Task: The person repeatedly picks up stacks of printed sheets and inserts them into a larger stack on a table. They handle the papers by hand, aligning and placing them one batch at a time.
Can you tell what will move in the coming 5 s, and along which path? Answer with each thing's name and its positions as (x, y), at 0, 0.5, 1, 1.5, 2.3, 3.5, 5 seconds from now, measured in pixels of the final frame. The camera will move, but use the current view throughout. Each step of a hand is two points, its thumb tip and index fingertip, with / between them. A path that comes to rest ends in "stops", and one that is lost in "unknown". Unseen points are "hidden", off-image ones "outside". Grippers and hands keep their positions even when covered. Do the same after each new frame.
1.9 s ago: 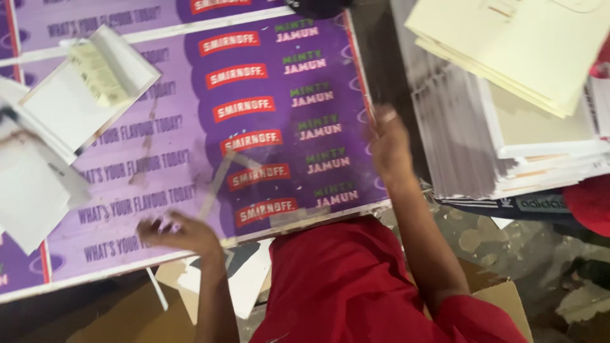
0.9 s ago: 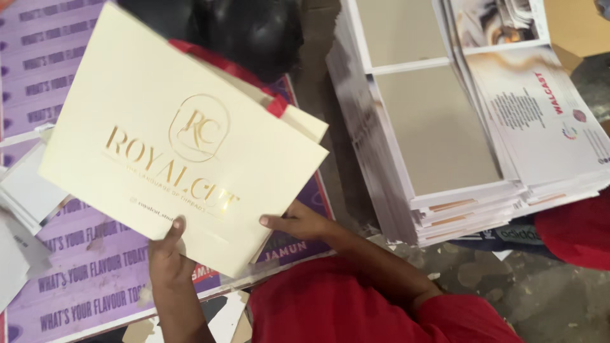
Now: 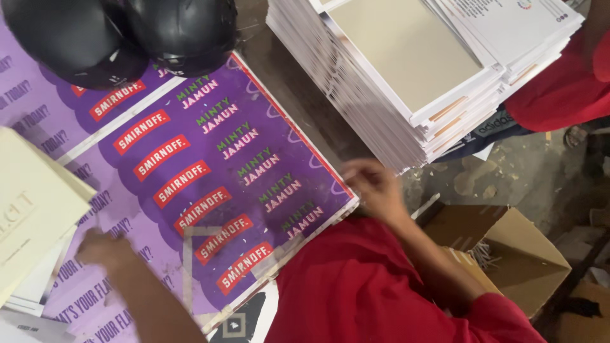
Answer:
thick stack of Walcast cover boards: (367, 14) (367, 14) outside outside (345, 11) (325, 33) (264, 114)
left hand: (72, 228)/(86, 217) (317, 139)/(320, 140) (367, 101)/(374, 104) (375, 101)/(365, 103) (360, 120)/(343, 122) (298, 109)/(302, 119) (224, 177)/(207, 157)
right hand: (355, 176)/(349, 168) (485, 102)/(502, 97) (482, 108)/(492, 111) (448, 148)/(458, 140) (461, 145)/(436, 150) (398, 138)/(378, 144) (304, 88)/(296, 89)

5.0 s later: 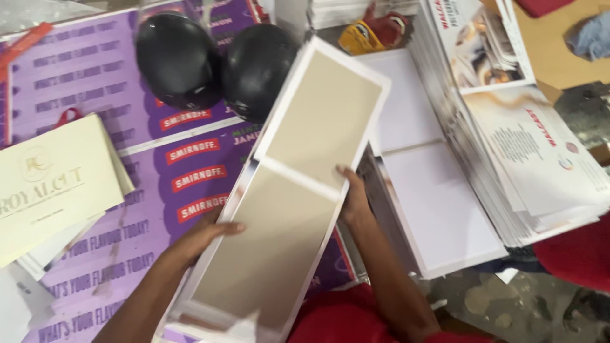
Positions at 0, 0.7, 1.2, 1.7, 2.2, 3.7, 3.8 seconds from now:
thick stack of Walcast cover boards: (297, 181) (265, 263) (269, 263) (269, 265) (262, 267) stops
batch of Walcast cover boards: hidden hidden hidden hidden (270, 266) (241, 184) (244, 182)
left hand: (241, 228)/(234, 201) (200, 274)/(209, 250) (160, 280)/(129, 278) (146, 296)/(134, 291) (138, 298)/(119, 314) (143, 219)/(118, 211) (138, 223)/(114, 220)
right hand: (339, 171)/(333, 167) (302, 300)/(292, 290) (354, 237)/(387, 217) (347, 225)/(385, 218) (360, 217)/(387, 213) (329, 146)/(329, 137) (329, 153)/(332, 140)

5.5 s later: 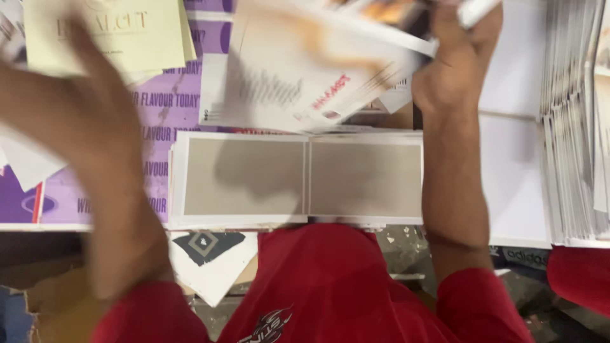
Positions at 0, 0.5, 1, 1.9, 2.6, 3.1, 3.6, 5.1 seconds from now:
batch of Walcast cover boards: (367, 48) (327, 78) (307, 87) (310, 92) (310, 92) (310, 92) hidden hidden
batch of Walcast cover boards: hidden hidden hidden (309, 181) (295, 193) (292, 122) (360, 69) (312, 91)
right hand: (431, 14)/outside (348, 106)/(333, 99) (331, 111)/(329, 107) (401, 155)/(426, 160) (455, 215)/(444, 182) (401, 186)/(435, 146) (453, 38)/outside (403, 153)/(425, 156)

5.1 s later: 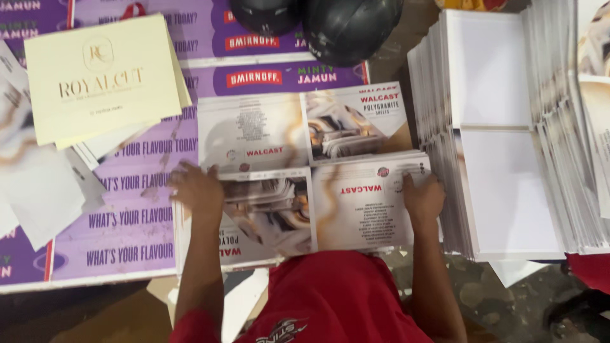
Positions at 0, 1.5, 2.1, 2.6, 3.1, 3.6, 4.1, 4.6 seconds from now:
batch of Walcast cover boards: (311, 210) (302, 212) (347, 89) (320, 120) (305, 124) stops
batch of Walcast cover boards: hidden hidden hidden hidden hidden (311, 211) (309, 213) (322, 230)
left hand: (218, 162)/(186, 158) (198, 177)/(174, 180) (234, 159)/(203, 140) (214, 131)/(205, 125) (208, 144)/(179, 130) (200, 180)/(172, 187) (208, 185)/(184, 192) (96, 262)/(97, 267)
right hand: (403, 174)/(425, 174) (307, 192)/(303, 163) (413, 91)/(426, 74) (339, 132)/(335, 125) (388, 163)/(416, 147) (394, 176)/(431, 166) (413, 158)/(429, 167) (557, 209)/(514, 207)

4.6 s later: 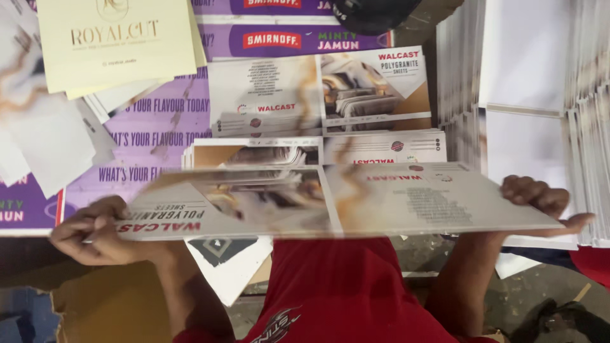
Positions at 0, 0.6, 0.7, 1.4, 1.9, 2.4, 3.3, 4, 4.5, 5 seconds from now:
batch of Walcast cover boards: (329, 200) (312, 141) (308, 135) (267, 4) (314, 92) (318, 101) hidden hidden hidden hidden
batch of Walcast cover boards: hidden hidden hidden (319, 181) (319, 181) (319, 181) (381, 104) (316, 79) (317, 88) (323, 94)
left hand: (104, 209)/(105, 213) (226, 175)/(229, 171) (244, 169)/(252, 167) outside (336, 68)/(339, 51) (270, 115)/(251, 94) (332, 76)/(332, 76) (313, 110)/(297, 100) (235, 170)/(201, 174) (233, 173)/(199, 179)
right hand: (573, 200)/(528, 195) (436, 182)/(437, 168) (430, 185)/(431, 168) (372, 203)/(373, 189) (392, 197)/(444, 188) (398, 196)/(459, 191) (533, 63)/(577, 32) (357, 69)/(349, 27) (351, 71)/(346, 41) (360, 75)/(352, 52)

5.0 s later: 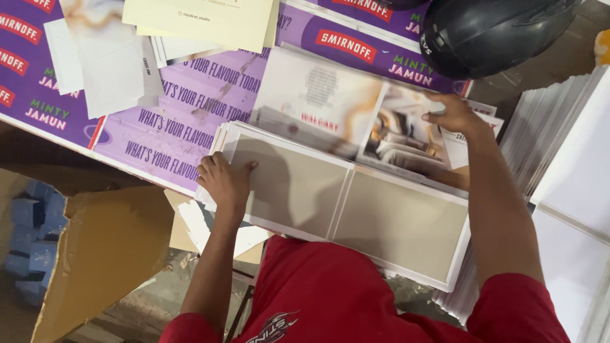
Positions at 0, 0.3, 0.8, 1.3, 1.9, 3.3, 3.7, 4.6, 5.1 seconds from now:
batch of Walcast cover boards: (372, 122) (367, 120) (298, 118) (298, 118) (298, 118) hidden hidden hidden hidden
batch of Walcast cover boards: (341, 202) (340, 202) (496, 262) (570, 202) (386, 86) (364, 129) (364, 129) (364, 129) hidden
batch of Walcast cover boards: hidden hidden hidden hidden (339, 202) (333, 211) (338, 210) (344, 117) (384, 131)
batch of Walcast cover boards: hidden hidden hidden hidden hidden hidden hidden (339, 192) (342, 212)
left hand: (255, 165)/(222, 159) (250, 165)/(225, 153) (466, 215)/(469, 176) (370, 147)/(366, 137) (256, 47)/(252, 33) (261, 160)/(247, 141) (380, 197)/(376, 177) (336, 135)/(326, 112) (352, 193)/(353, 167)
right hand: (417, 117)/(419, 89) (415, 126)/(424, 97) (436, 148)/(413, 147) outside (569, 120)/(550, 103) (434, 199)/(473, 199) (440, 202)/(477, 198) (426, 226)/(471, 232) (476, 263)/(509, 265)

